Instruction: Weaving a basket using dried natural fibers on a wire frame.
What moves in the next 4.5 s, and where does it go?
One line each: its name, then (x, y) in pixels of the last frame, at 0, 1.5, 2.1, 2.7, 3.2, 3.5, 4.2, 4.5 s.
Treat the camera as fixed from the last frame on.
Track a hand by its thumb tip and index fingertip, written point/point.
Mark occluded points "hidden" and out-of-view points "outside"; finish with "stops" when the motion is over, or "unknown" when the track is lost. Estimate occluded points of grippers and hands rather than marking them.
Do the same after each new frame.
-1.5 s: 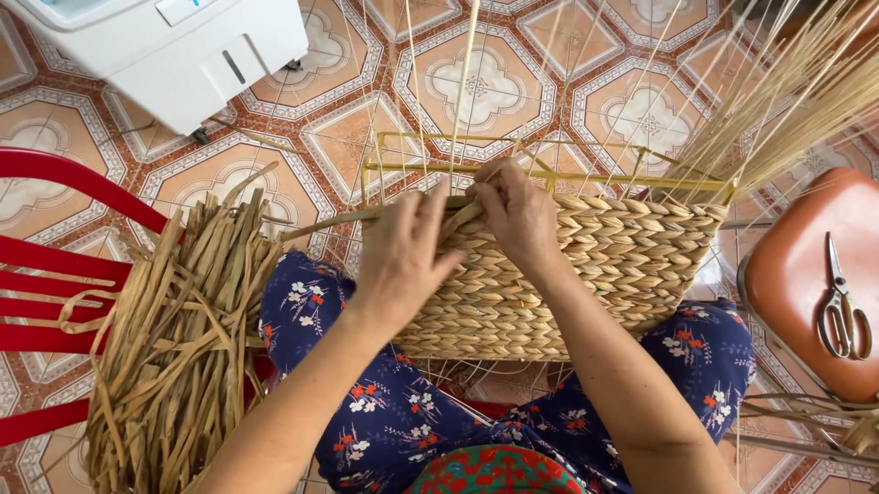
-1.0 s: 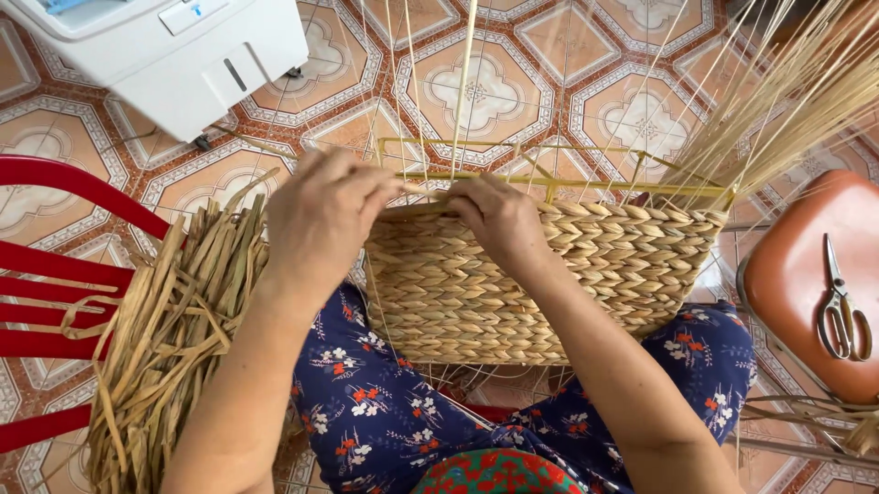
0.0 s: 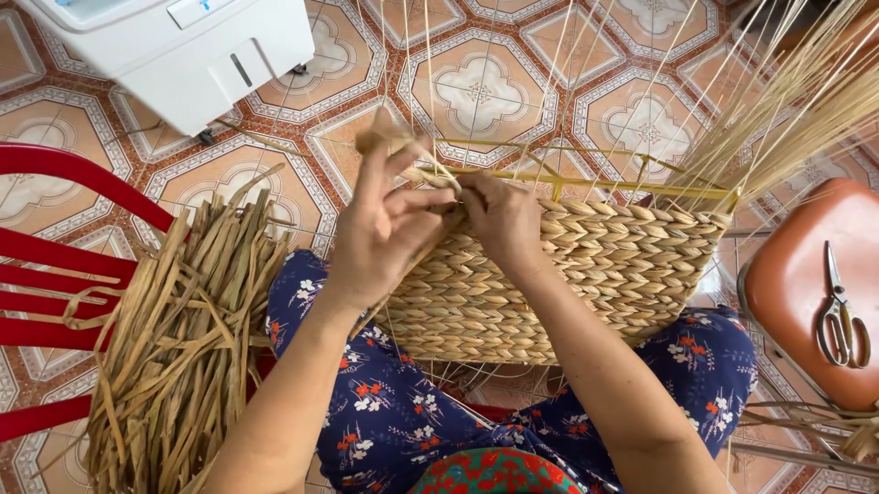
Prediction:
tan dried fiber strand: (405, 268) (462, 125) (380, 207) (386, 220) (406, 230) (410, 189) (403, 207) (392, 208)
brown dried fiber strand: (391, 137) hidden (375, 295) (403, 194) (430, 98) (367, 97) (369, 138) (370, 153)
left hand: (423, 207)/(396, 124) (447, 200)/(445, 197) (377, 203)/(359, 194) (358, 201)/(354, 190) (422, 166)/(423, 164) (421, 202)/(422, 181) (374, 233)/(378, 205) (370, 194)/(352, 187)
right hand: (464, 190)/(461, 180) (462, 189)/(464, 179) (443, 184)/(453, 177) (419, 207)/(420, 192) (444, 184)/(444, 174) (424, 190)/(425, 185) (427, 190)/(422, 185) (410, 192)/(409, 183)

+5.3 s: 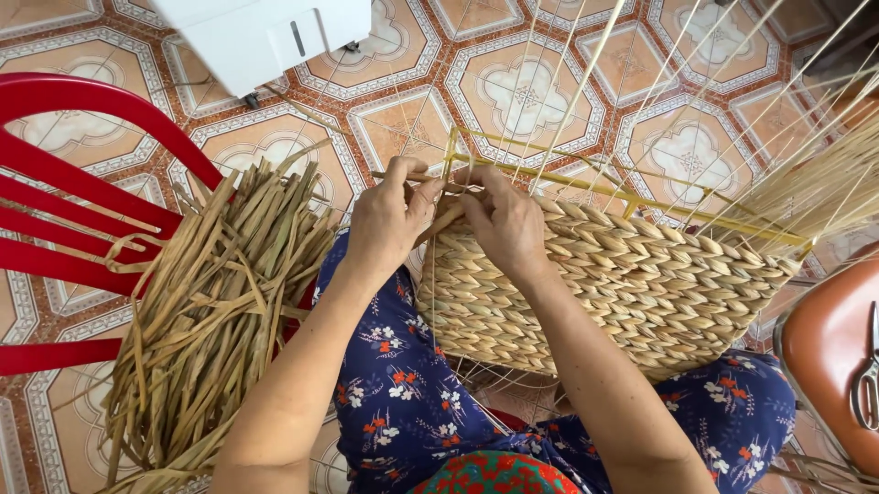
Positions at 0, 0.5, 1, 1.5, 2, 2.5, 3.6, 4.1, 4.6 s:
long flat dried fiber strand: hidden hidden hidden (243, 233) (348, 246) (452, 327) (459, 191) (456, 202) (341, 278)
brown dried fiber strand: (419, 178) (413, 191) (412, 185) (412, 185) (412, 185) (412, 185) (398, 163) (407, 166) (415, 169)
left hand: (439, 183)/(421, 165) (393, 201)/(367, 164) (214, 233)/(187, 236) (258, 233)/(255, 231) (345, 265)/(353, 270) (415, 376)/(418, 373) (456, 190)/(454, 183) (467, 201)/(461, 191) (443, 221)/(443, 201)
right hand: (465, 194)/(467, 175) (487, 201)/(489, 176) (560, 273)/(552, 264) (555, 274)/(547, 264) (521, 292)/(506, 280) (454, 314)/(445, 314) (488, 199)/(494, 196) (485, 225)/(489, 219) (483, 163)/(491, 167)

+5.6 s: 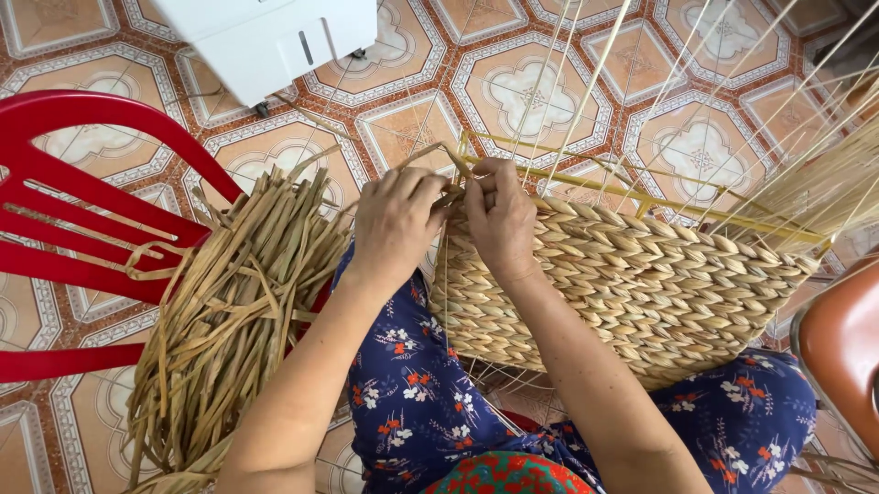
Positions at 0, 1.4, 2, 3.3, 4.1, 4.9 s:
woven basket on wire frame: (611, 281) (604, 285) (588, 288) (579, 283) (627, 302) (627, 302)
long flat dried fiber strand: (405, 165) (412, 250) (383, 250) (360, 258) (398, 307) (398, 307)
thin pale reed: hidden hidden hidden (739, 291) hidden (587, 365)
tan dried fiber strand: hidden (439, 194) (390, 202) (380, 204) (432, 215) (432, 215)
brown dried fiber strand: hidden (448, 164) (374, 182) hidden (409, 195) (409, 195)
left hand: (453, 215)/(440, 183) (408, 164)/(416, 162) (304, 175)/(295, 160) (279, 183)/(274, 174) unknown
right hand: (474, 181)/(481, 167) (506, 238)/(501, 217) outside (763, 234)/(761, 231) outside outside/(670, 488)

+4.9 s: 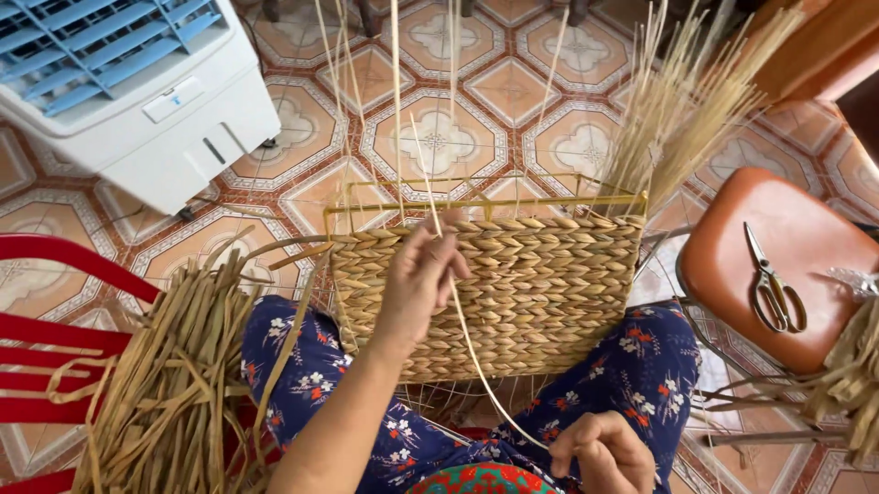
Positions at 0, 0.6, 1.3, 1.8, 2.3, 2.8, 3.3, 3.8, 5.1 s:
long flat dried fiber strand: (291, 336) (291, 336) (291, 336) (291, 336) (291, 336) (291, 336) (269, 323) (290, 342) (264, 340)
thin pale reed: (470, 350) (533, 435) (533, 433) (485, 321) (456, 277) (607, 137) (427, 174) (311, 197) (329, 141)
left hand: (456, 244)/(473, 222) (508, 350)/(530, 335) (535, 294)/(538, 305) (411, 227)/(437, 239) (357, 234)/(387, 242) (378, 306)/(392, 293) (342, 278)/(345, 265) (345, 261)/(329, 244) (345, 252)/(338, 248)
right hand: (590, 447)/(582, 443) (565, 289)/(559, 258) (542, 265)/(536, 257) (515, 312)/(517, 313) (522, 287)/(517, 284) (625, 214)/(625, 216) (399, 260)/(396, 251) (344, 183)/(341, 190) (345, 228)/(346, 218)

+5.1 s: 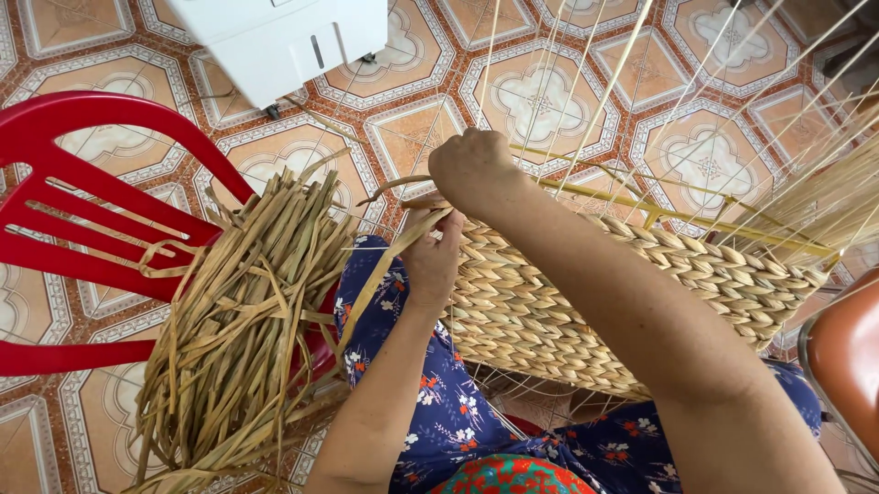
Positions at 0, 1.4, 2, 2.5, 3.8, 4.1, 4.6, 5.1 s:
long flat dried fiber strand: (371, 281) (442, 265) (416, 256) (459, 256) (531, 299) (560, 321) (506, 217) (542, 298)
thin pale reed: (488, 82) (470, 91) (506, 89) stops
brown dried fiber strand: (396, 182) (396, 182) (396, 182) (443, 171) (499, 265) (508, 257) (504, 256) (562, 207)
left hand: (458, 209)/(452, 202) (467, 199)/(477, 188) (456, 190)/(461, 191) (461, 199)/(455, 186) (466, 205)/(485, 191) (473, 200)/(490, 186) (471, 197)/(489, 188) (485, 200)/(487, 194)
right hand: (459, 182)/(463, 172) (509, 184)/(486, 171) (479, 191)/(478, 187) (484, 201)/(501, 192) (621, 388)/(621, 378) (550, 250)/(550, 223) (510, 223)/(515, 208) (543, 193)/(523, 203)

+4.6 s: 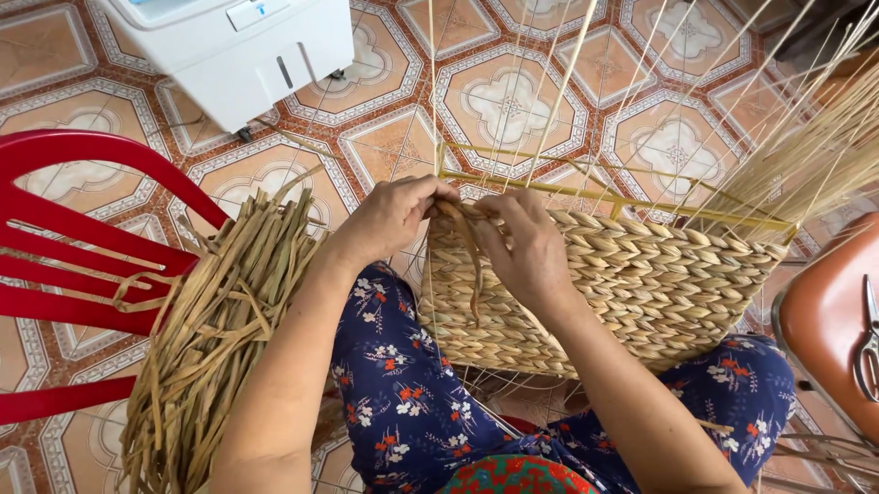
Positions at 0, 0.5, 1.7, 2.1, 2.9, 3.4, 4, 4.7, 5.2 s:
long flat dried fiber strand: (474, 222) (517, 299) (525, 309) (523, 305) (523, 305) (523, 305) (523, 305) (523, 305) (476, 250)
brown dried fiber strand: (474, 261) (526, 208) (493, 227) (495, 215) stops
left hand: (436, 206)/(452, 195) (450, 207)/(452, 201) (467, 188)/(475, 188) (434, 172)/(430, 160) (446, 230)/(439, 169) (439, 251)/(436, 172) (424, 243)/(432, 182) (421, 200)/(432, 181) (460, 209)/(463, 165)
right hand: (476, 228)/(479, 213) (505, 197)/(488, 207) (508, 243)/(520, 233) (521, 232)/(534, 236) (521, 234)/(528, 232) (522, 236)/(528, 234) (524, 235)/(530, 235) (526, 238)/(531, 236) (490, 264)/(506, 248)

